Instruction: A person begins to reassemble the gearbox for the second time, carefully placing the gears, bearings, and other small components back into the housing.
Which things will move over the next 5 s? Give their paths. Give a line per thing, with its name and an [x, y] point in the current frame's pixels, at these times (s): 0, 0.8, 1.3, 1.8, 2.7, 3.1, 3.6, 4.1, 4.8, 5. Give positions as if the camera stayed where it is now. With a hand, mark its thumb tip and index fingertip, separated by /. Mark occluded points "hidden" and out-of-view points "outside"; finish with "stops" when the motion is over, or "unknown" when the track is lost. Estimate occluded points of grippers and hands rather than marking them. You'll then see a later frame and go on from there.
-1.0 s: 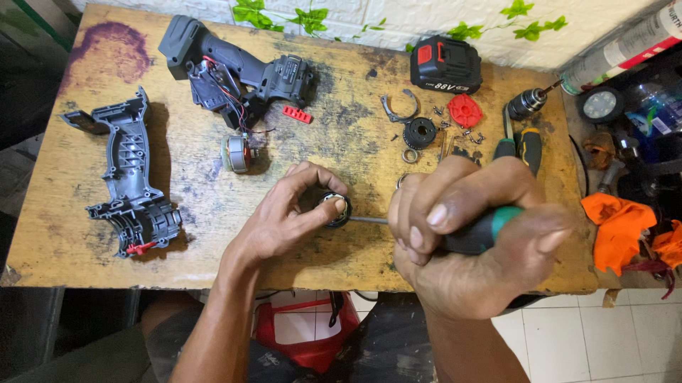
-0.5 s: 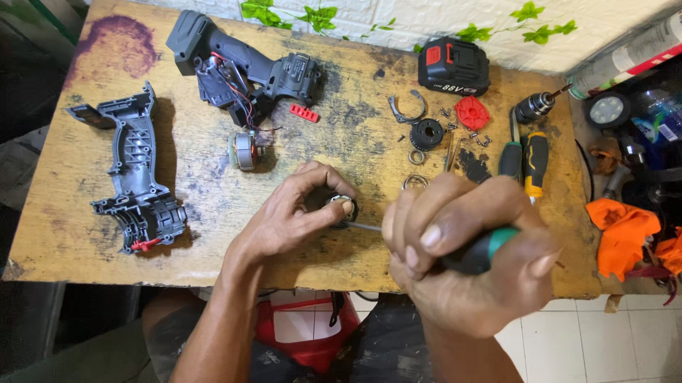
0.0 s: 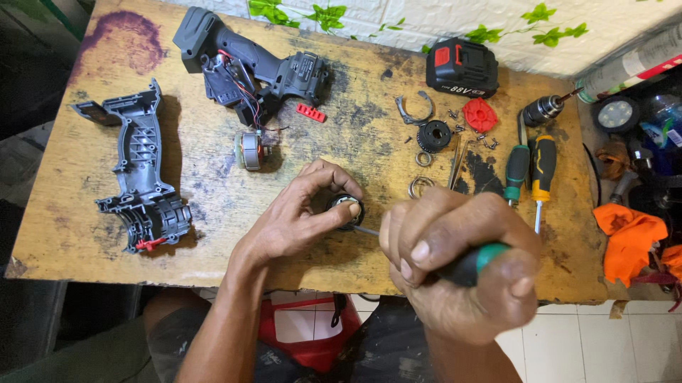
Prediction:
green and black flathead screwdriver: [421, 251] [478, 180] [504, 195] [430, 247] [399, 268] [388, 281] [429, 276] [438, 252] [440, 185] [420, 194]
round black gearbox housing: [346, 212] [354, 209] [356, 208] [350, 211] [346, 210] [341, 211] [341, 212] [347, 213] [362, 206] [361, 207]
left hand: [355, 207]/[360, 202] [358, 205]/[346, 195] [361, 203]/[353, 194] [357, 208]/[356, 196] [357, 204]/[349, 207] [358, 206]/[346, 209] [359, 207]/[347, 211] [362, 205]/[352, 211] [367, 201]/[353, 208] [366, 201]/[351, 209]
right hand: [519, 270]/[424, 257] [562, 152]/[467, 181] [649, 184]/[531, 200] [527, 264]/[426, 258] [483, 315]/[403, 281] [475, 332]/[416, 297] [506, 334]/[462, 288] [561, 282]/[470, 250] [407, 158]/[405, 128] [370, 177]/[372, 133]

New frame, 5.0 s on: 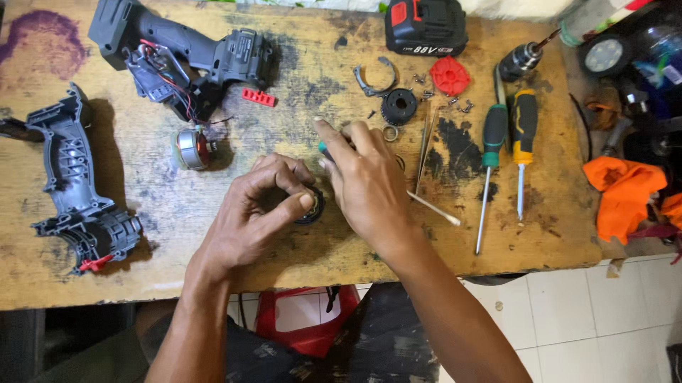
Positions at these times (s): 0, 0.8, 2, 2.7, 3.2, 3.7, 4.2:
green and black flathead screwdriver: [382, 179] [379, 162] [387, 152] [431, 246] [375, 162] [369, 152] [378, 148]
round black gearbox housing: [307, 205] [312, 202] [308, 198] [317, 194] [314, 197] [314, 199] [317, 201]
left hand: [310, 198]/[296, 208] [314, 197]/[307, 209] [312, 198]/[307, 205] [314, 193]/[310, 200] stops
right hand: [327, 166]/[319, 117] [491, 174]/[500, 171] [412, 170]/[396, 153] [407, 248]/[415, 242] [375, 169]/[369, 147] [369, 168]/[349, 147] [300, 230]/[314, 174]

